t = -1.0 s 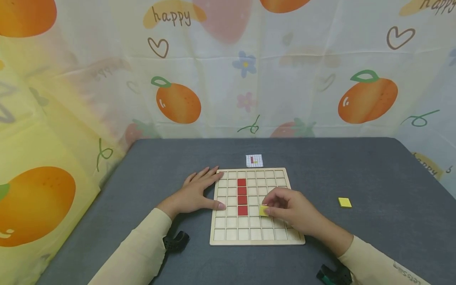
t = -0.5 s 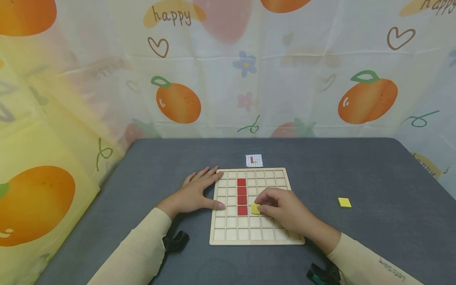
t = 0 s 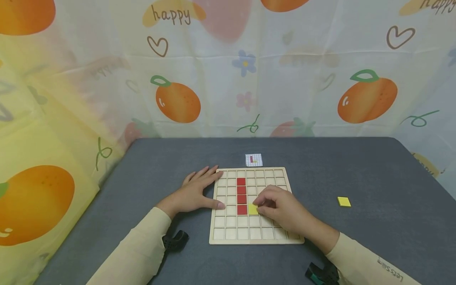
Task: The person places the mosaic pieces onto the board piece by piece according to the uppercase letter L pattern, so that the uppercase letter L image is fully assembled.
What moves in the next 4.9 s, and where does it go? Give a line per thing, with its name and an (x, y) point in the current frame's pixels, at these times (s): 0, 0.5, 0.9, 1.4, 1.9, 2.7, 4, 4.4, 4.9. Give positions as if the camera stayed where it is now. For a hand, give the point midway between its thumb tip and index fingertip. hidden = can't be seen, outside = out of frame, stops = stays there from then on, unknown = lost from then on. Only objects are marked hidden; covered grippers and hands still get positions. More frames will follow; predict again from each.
yellow square mosaic tile: (344, 202) (344, 202) (344, 202) (344, 202) (344, 202) (344, 202) (337, 188) (325, 184) (307, 182)
right hand: (251, 207) (250, 210) (250, 204) (265, 184) (288, 170) (327, 167) (329, 191) (317, 184) (300, 181)

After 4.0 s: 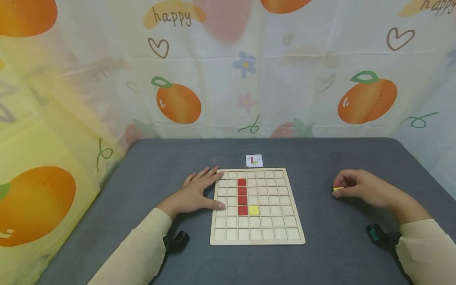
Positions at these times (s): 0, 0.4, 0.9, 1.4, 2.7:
yellow square mosaic tile: (338, 189) (325, 185) (307, 183) (292, 188) (266, 210)
right hand: (329, 192) (317, 184) (301, 182) (285, 187) (264, 208)

